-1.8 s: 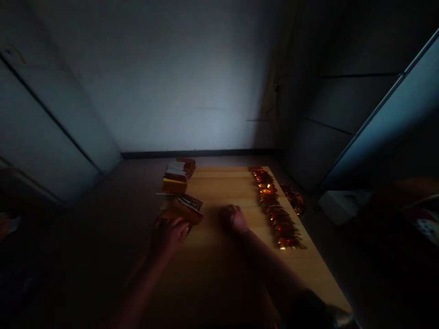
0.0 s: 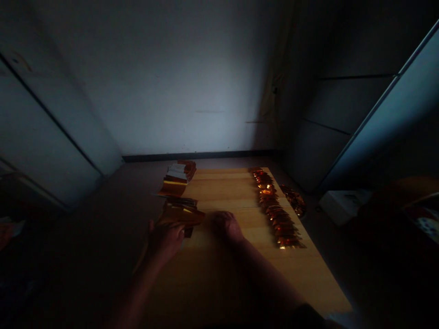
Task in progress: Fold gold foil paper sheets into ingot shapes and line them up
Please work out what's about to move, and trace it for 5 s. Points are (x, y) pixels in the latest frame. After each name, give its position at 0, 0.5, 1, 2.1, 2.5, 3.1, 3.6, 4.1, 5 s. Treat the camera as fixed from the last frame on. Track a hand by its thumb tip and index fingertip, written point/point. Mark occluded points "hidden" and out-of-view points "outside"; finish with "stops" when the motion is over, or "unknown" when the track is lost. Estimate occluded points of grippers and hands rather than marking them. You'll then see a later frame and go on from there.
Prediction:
gold foil sheet with white back: (182, 217) (187, 209) (226, 216) (225, 223) (225, 220) (227, 215) (225, 218) stops
left hand: (180, 230)/(186, 228) (186, 213)/(189, 211) (218, 220)/(216, 219) (219, 228)/(224, 219) (223, 229)/(224, 220) (219, 218)/(218, 207) (216, 222)/(218, 206) (215, 221)/(219, 222) (215, 225)/(218, 218)
right hand: (212, 224)/(210, 219) (218, 219)/(216, 221) (232, 208)/(233, 206) (231, 242)/(227, 230) (231, 228)/(232, 231) (235, 213)/(234, 205) (231, 214)/(232, 206) (231, 214)/(232, 208) (230, 214)/(230, 215)

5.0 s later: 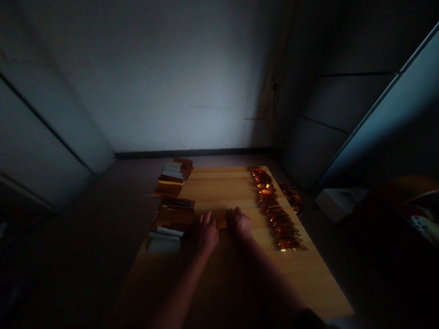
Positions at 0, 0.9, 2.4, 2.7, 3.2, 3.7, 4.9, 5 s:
gold foil sheet with white back: (221, 220) (223, 219) (223, 219) (223, 219) (225, 220) (225, 220) (230, 228) (229, 231)
left hand: (213, 226)/(216, 219) (218, 226)/(217, 219) (222, 228)/(224, 221) (218, 229)/(225, 223) (219, 227)/(225, 225) (218, 227)/(225, 225) (228, 229)/(226, 229) (226, 223)/(226, 225)
right hand: (229, 214)/(229, 215) (235, 220)/(233, 218) (228, 228)/(227, 227) (229, 228)/(227, 228) (230, 227)/(229, 231) (230, 227)/(229, 231) (235, 216)/(236, 220) (233, 218)/(236, 224)

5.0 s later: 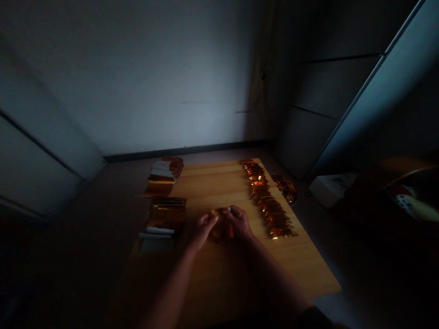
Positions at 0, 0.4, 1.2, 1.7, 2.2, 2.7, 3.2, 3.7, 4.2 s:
left hand: (217, 217)/(218, 219) (218, 215)/(217, 218) (216, 214)/(213, 218) (215, 222)/(218, 221) (218, 231)/(218, 216) (220, 231)/(213, 210) (210, 218)/(215, 214) (220, 231)/(223, 231) (211, 224)/(216, 218)
right hand: (224, 212)/(228, 217) (223, 213)/(225, 218) (224, 210)/(224, 213) (225, 210)/(225, 211) (224, 209)/(225, 211) (223, 208)/(224, 210) (225, 215)/(224, 214) (228, 229)/(225, 226) (232, 220)/(229, 223)

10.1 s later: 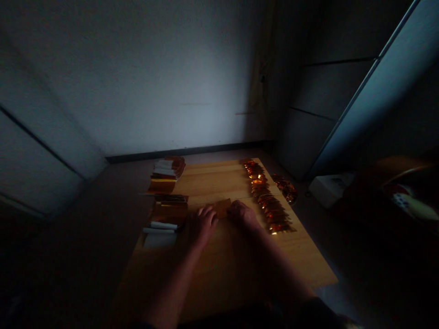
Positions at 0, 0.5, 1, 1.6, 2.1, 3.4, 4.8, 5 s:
left hand: (215, 218)/(217, 214) (216, 216)/(218, 214) (212, 213)/(213, 216) (210, 211)/(208, 215) (211, 211)/(208, 214) (209, 214)/(213, 214) (212, 216)/(215, 215) (213, 213)/(214, 210)
right hand: (229, 213)/(228, 213) (229, 214)/(227, 215) (229, 209)/(230, 210) (232, 208)/(230, 208) (232, 207)/(231, 208) (220, 213)/(228, 205) (234, 207)/(233, 204) (234, 207)/(232, 205)

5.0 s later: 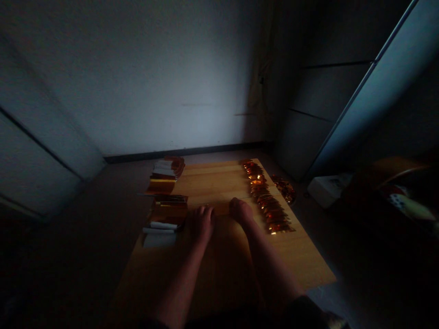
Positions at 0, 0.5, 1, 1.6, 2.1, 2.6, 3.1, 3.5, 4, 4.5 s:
gold foil sheet with white back: (220, 209) (222, 211) (222, 210) (222, 213) (222, 217) (223, 219) (222, 218) (222, 223) stops
left hand: (212, 214)/(213, 211) (213, 218)/(215, 219) (214, 216)/(213, 217) (212, 220)/(214, 215) (210, 229)/(216, 220) (214, 220)/(216, 223) (214, 222)/(219, 219) (213, 222)/(215, 220) (214, 222)/(219, 221) (217, 228)/(219, 220)
right hand: (233, 207)/(231, 206) (237, 211)/(233, 209) (234, 212)/(233, 209) (233, 217)/(228, 214) (234, 216)/(230, 218) (229, 217)/(231, 212) (226, 211)/(224, 204) (226, 213)/(224, 217) (225, 219)/(223, 219) (232, 229)/(229, 223)

